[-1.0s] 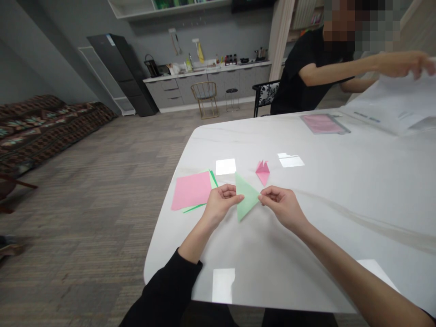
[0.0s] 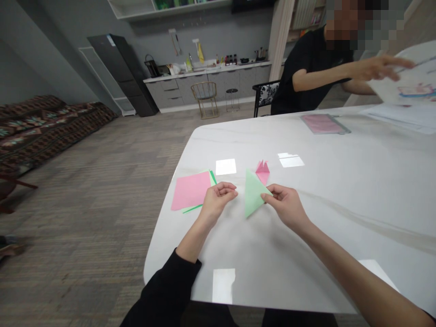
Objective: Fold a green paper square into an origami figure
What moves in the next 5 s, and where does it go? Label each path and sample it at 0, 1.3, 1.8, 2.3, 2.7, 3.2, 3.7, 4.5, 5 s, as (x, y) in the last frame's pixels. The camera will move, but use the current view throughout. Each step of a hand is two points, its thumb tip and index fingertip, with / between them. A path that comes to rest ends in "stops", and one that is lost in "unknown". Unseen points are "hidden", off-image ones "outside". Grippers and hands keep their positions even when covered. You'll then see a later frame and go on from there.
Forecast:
light green origami paper: (254, 193) (247, 199) (251, 200) (248, 201) (251, 202) (260, 214) (259, 214) (246, 209) (240, 201)
left hand: (240, 192)/(237, 189) (245, 199)/(239, 190) (248, 203)/(246, 191) (237, 187)/(234, 189) (235, 188)/(233, 193) (250, 202)/(248, 205) (249, 202)/(247, 206) (226, 199)/(224, 203) (233, 200)/(229, 207)
right hand: (260, 195)/(261, 199) (257, 199)/(259, 202) (261, 192)/(264, 197) (260, 195)/(263, 200) (262, 193)/(264, 198) (258, 201)/(259, 205) (259, 201)/(261, 207) (255, 196)/(257, 202) (241, 191)/(244, 197)

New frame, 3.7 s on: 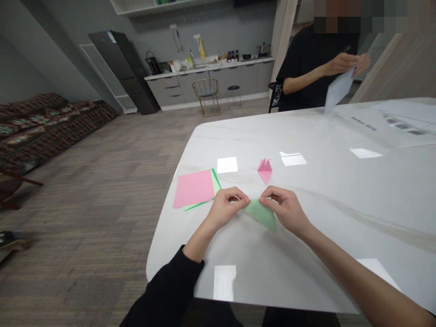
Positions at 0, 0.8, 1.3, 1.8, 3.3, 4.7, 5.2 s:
light green origami paper: (262, 213) (248, 207) (242, 199) (231, 199) (237, 192) (245, 204) (245, 208)
left hand: (251, 201)/(249, 204) (228, 197)/(226, 201) (235, 199)/(231, 205) (230, 191)/(229, 194) (228, 188)/(233, 185) (239, 200)/(244, 199) (245, 203)/(243, 202)
right hand: (261, 199)/(264, 205) (257, 194)/(259, 200) (243, 190)/(246, 196) (247, 192)/(253, 200) (257, 188)/(255, 189) (243, 200)/(252, 204) (245, 196)/(250, 191)

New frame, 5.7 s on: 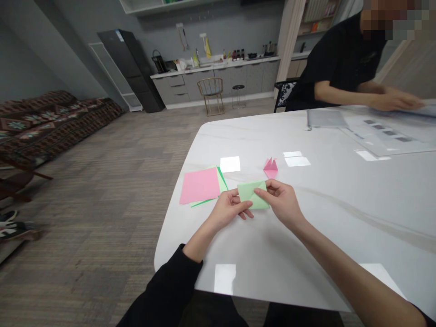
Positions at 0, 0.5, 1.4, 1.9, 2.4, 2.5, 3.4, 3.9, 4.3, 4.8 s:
light green origami paper: (253, 195) (251, 201) (251, 203) (251, 204) (252, 207) (253, 208) (249, 196) (253, 202) stops
left hand: (254, 203)/(253, 197) (248, 196)/(248, 185) (246, 196)/(249, 187) (249, 198)/(247, 194) (251, 198)/(247, 194) (253, 201)/(249, 198) (248, 195)/(241, 198) (258, 211)/(253, 207) (257, 205)/(248, 207) (256, 203)/(245, 207)
right hand: (256, 189)/(259, 194) (253, 192)/(255, 195) (256, 191)/(255, 189) (253, 193)/(256, 194) (254, 193)/(259, 193) (253, 195)/(259, 193) (249, 195)/(253, 197) (254, 191)/(255, 195) stops

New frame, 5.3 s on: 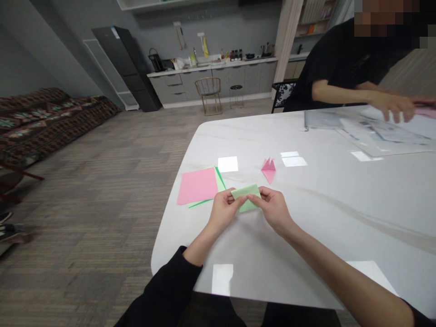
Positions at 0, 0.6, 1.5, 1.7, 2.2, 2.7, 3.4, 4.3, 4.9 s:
light green origami paper: (247, 197) (255, 194) (253, 204) (253, 203) (254, 205) (244, 185) (246, 182) (253, 189) (247, 189)
left hand: (248, 197)/(245, 200) (246, 195)/(244, 199) (250, 197)/(243, 202) (249, 196)/(243, 201) (251, 198)/(244, 202) (242, 189)/(236, 193) (252, 197)/(251, 196) (249, 197)/(246, 201) (235, 186)/(235, 192)
right hand: (247, 196)/(248, 198) (252, 192)/(255, 196) (252, 192)/(251, 195) (256, 188)/(254, 196) (252, 191)/(252, 194) (253, 191)/(253, 188) (248, 196)/(247, 194) (251, 193)/(254, 184) (256, 185)/(256, 193)

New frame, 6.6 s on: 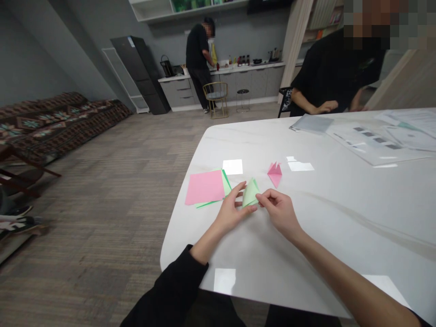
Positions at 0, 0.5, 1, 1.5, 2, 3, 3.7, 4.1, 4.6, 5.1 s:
left hand: (256, 206)/(248, 184) (240, 192)/(242, 185) (247, 197)/(241, 187) (239, 187)/(236, 182) (241, 188)/(228, 175) (242, 187)/(238, 182) (242, 188)/(238, 182) (240, 186)/(231, 177) (245, 192)/(230, 176) (245, 192)/(237, 186)
right hand: (258, 195)/(262, 206) (261, 194)/(269, 204) (259, 198)/(264, 190) (262, 193)/(263, 186) (257, 196)/(261, 185) (256, 196)/(256, 191) (257, 193)/(257, 191) (261, 190)/(262, 187) (262, 191)/(271, 178) (266, 188)/(272, 189)

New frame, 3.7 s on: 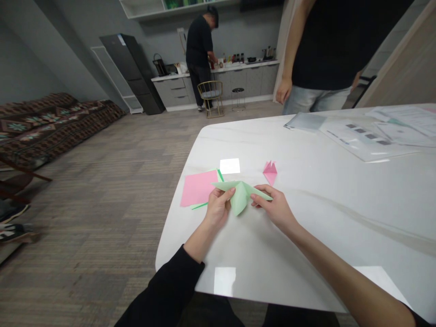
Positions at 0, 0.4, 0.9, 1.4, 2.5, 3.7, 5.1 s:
light green origami paper: (240, 193) (244, 192) (244, 187) (248, 191) (245, 193) (253, 207) (246, 200)
left hand: (236, 189)/(233, 183) (235, 187)/(226, 178) (240, 192)/(224, 177) (239, 192)/(232, 187) (244, 196)/(242, 186) (245, 199)/(249, 197) (247, 199)/(247, 182)
right hand: (252, 194)/(252, 192) (255, 190)/(257, 187) (257, 191)/(265, 177) (261, 188)/(267, 189) (256, 194)/(255, 193) (261, 190)/(265, 187) (258, 200)/(257, 198)

